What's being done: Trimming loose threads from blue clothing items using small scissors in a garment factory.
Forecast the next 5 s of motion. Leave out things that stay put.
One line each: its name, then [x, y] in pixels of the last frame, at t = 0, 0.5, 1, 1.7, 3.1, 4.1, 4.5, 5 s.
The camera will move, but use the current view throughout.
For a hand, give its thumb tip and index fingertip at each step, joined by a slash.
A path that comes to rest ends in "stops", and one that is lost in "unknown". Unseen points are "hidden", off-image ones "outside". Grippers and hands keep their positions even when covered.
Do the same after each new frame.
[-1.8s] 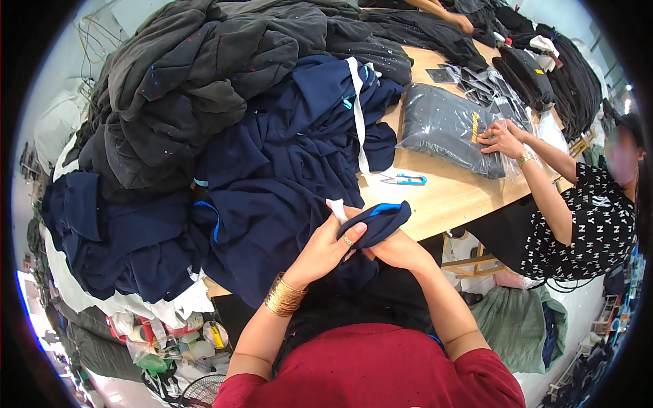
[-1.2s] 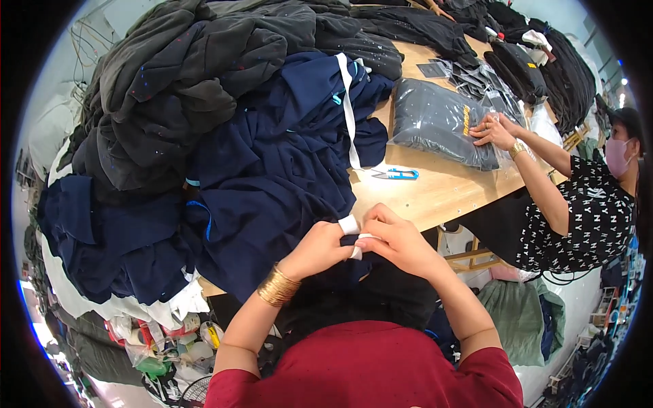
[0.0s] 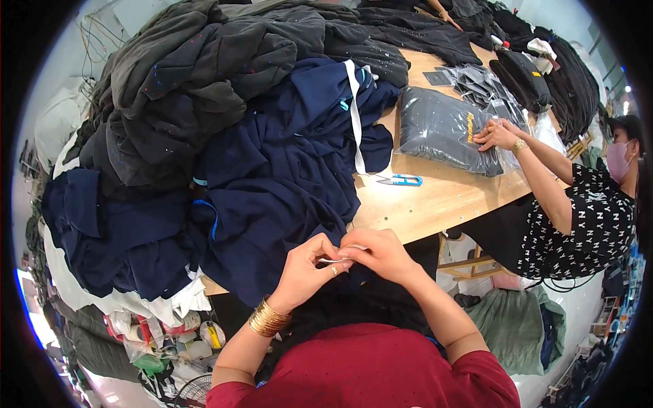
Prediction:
left hand: [344, 263]/[334, 258] [341, 263]/[350, 250] [330, 251]/[328, 244] [340, 254]/[343, 255] [330, 268]/[334, 269] [298, 254]/[303, 258] [305, 264]/[305, 262] [313, 260]/[317, 259]
right hand: [346, 250]/[345, 244] [344, 251]/[346, 263] [342, 257]/[343, 247] [352, 256]/[347, 247] [393, 191]/[394, 214] [313, 257]/[308, 245] [316, 266]/[316, 260] [327, 254]/[325, 249]

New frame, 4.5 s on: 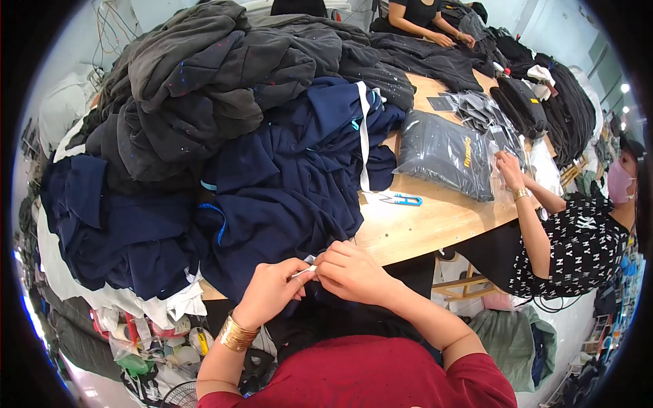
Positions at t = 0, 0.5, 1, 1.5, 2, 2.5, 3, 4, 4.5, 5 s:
navy shorts with bright blue trim and white drawstring: [276, 235] [275, 237] [283, 235] [281, 242] [410, 318] [453, 381] [434, 371] hidden hidden hidden
blue-handled thread snips: [403, 200] [403, 200] [403, 200] [403, 200] [403, 200] [403, 200] [403, 200] [404, 222] [412, 216] [421, 260]
navy shorts with light blue stripes: [308, 144] [308, 144] [308, 144] [308, 144] [308, 144] [308, 144] [308, 144] [308, 144] [323, 180] [340, 235]
left hand: [311, 274]/[310, 272] [318, 271]/[321, 270] [325, 262]/[329, 266] [330, 278]/[329, 284] [344, 366]/[362, 369] [402, 315]/[411, 314] [394, 304]/[399, 302] [329, 133]/[320, 117] [363, 247]/[355, 247] [348, 209]/[356, 175]
right hand: [321, 276]/[321, 271] [331, 266]/[330, 261] [337, 268]/[339, 260] [352, 286]/[352, 244] [533, 303]/[514, 298] [494, 379]/[485, 383] [416, 375]/[418, 381] [406, 224]/[407, 222] [419, 210]/[400, 188] [402, 253]/[404, 257]

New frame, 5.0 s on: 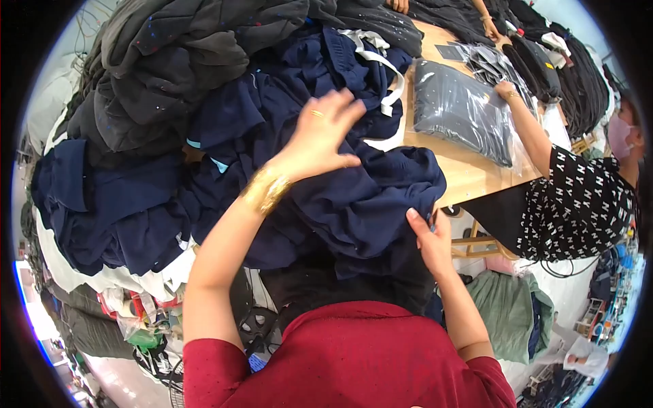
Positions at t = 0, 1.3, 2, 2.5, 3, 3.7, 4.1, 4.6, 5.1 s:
blue-handled thread snips: [433, 220] [369, 266] [410, 200] [461, 212] [417, 205] [429, 179] [420, 240] [412, 224] [401, 222]
navy shorts with light blue stripes: [342, 189] [327, 154] [331, 152] [333, 152] [329, 147] [318, 150] [318, 147] [280, 149] [303, 142]
left hand: [351, 159]/[359, 121] [359, 266]/[355, 212] [379, 219]/[375, 209] [389, 212]/[388, 208] [358, 217]/[356, 216] [349, 224]/[348, 203] [356, 218]/[352, 193] [376, 212]/[370, 191] [359, 209]/[350, 181]
right hand: [411, 211]/[413, 215] [347, 279]/[346, 261] [400, 195]/[401, 193] [442, 211]/[448, 193] [388, 208]/[390, 207] [406, 186]/[405, 188] [382, 223]/[386, 210] [390, 215]/[396, 212] [387, 233]/[398, 213]

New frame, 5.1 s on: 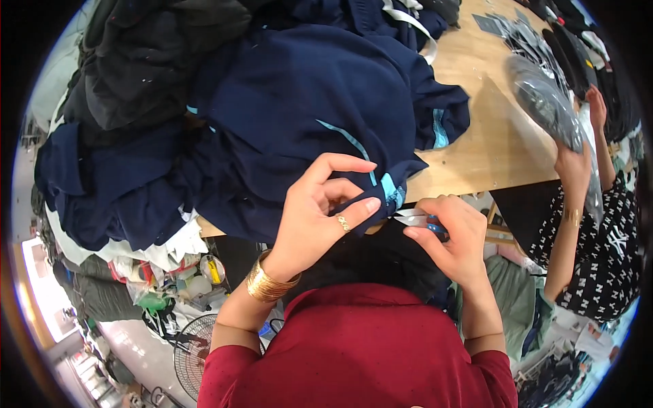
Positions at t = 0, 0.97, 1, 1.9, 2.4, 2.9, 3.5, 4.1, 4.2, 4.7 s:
blue-handled thread snips: [422, 221] [446, 193] [436, 194] [453, 153] [446, 168] [443, 174] [461, 198] [450, 195] [438, 205] [422, 213]
navy shorts with light blue stripes: [311, 117] [332, 120] [334, 120] [324, 131] [329, 132] [330, 132] [323, 131] stops
left hand: [375, 204]/[368, 167] [377, 202]/[371, 164] [375, 199]/[370, 161] [204, 154]/[209, 126] [199, 160]/[207, 130] [310, 200]/[321, 197] [366, 182]/[385, 182] [371, 193]/[381, 188] [372, 194]/[380, 188] [375, 197]/[381, 192]
right hand: [405, 231]/[420, 209] [411, 222]/[416, 190] [406, 221]/[406, 190] [431, 153]/[438, 151] [442, 153]/[434, 155] [444, 152]/[437, 164] [430, 181]/[440, 169] [423, 199]/[438, 165] [417, 211]/[441, 178] [407, 220]/[426, 200]

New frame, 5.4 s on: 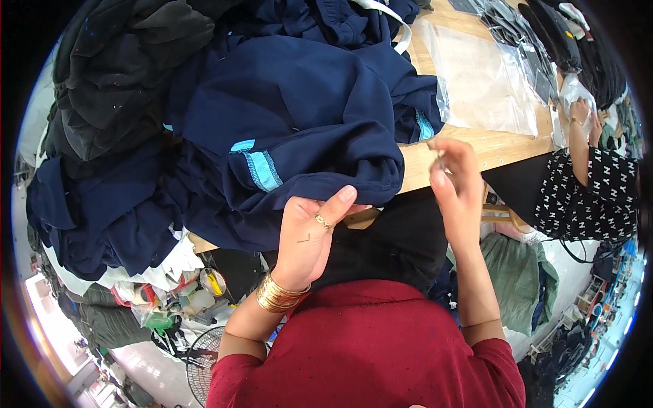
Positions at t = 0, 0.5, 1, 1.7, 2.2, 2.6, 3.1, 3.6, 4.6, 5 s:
blue-handled thread snips: [442, 163] [426, 178] [464, 171] [394, 197] [404, 141] [452, 132] [447, 142] [382, 153] [436, 145] [420, 140]
navy shorts with light blue stripes: [296, 133] [298, 130] [273, 135] [281, 140] [283, 134] [278, 138] [278, 144] [263, 146] [286, 151] [286, 150]
left hand: [347, 190]/[361, 186] [355, 197]/[357, 171] [141, 157]/[137, 132] [163, 153]/[146, 141] [317, 180]/[314, 171] [288, 180]/[290, 181] [231, 160]/[244, 159] [338, 192]/[335, 167] [222, 143]/[227, 146] [208, 121]/[213, 120]
right hand: [429, 166]/[432, 153] [390, 194]/[397, 179] [443, 165]/[446, 157] [402, 198]/[396, 182] [392, 167]/[397, 151] [425, 139]/[424, 142] [420, 161]/[404, 142] [358, 189]/[343, 162] [411, 165]/[409, 157] [395, 150]/[390, 143]

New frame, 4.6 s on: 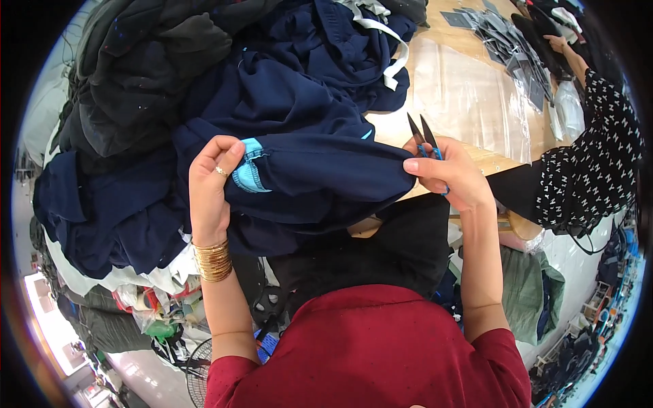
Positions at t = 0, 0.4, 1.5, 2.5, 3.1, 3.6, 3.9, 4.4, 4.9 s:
blue-handled thread snips: [428, 146] [413, 143] [435, 189] [443, 155] [431, 198] [428, 194] [378, 211] [378, 217] [378, 217]
navy shorts with light blue stripes: [296, 153] [296, 152] [286, 161] [276, 168] stops
left hand: [239, 145]/[243, 148] [227, 125]/[231, 125] [281, 201]/[324, 189] [353, 223]/[359, 210] [287, 206]/[321, 196] [325, 222]/[326, 198] [327, 223]/[328, 200] [331, 224]/[332, 198] [332, 224]/[333, 197]
right hand: [406, 164]/[404, 159] [392, 152]/[387, 147] [437, 165]/[440, 183] [409, 169]/[403, 154] [407, 213]/[416, 204] [404, 200]/[403, 183] [368, 225]/[372, 186] [374, 228]/[376, 199] [373, 227]/[377, 198]

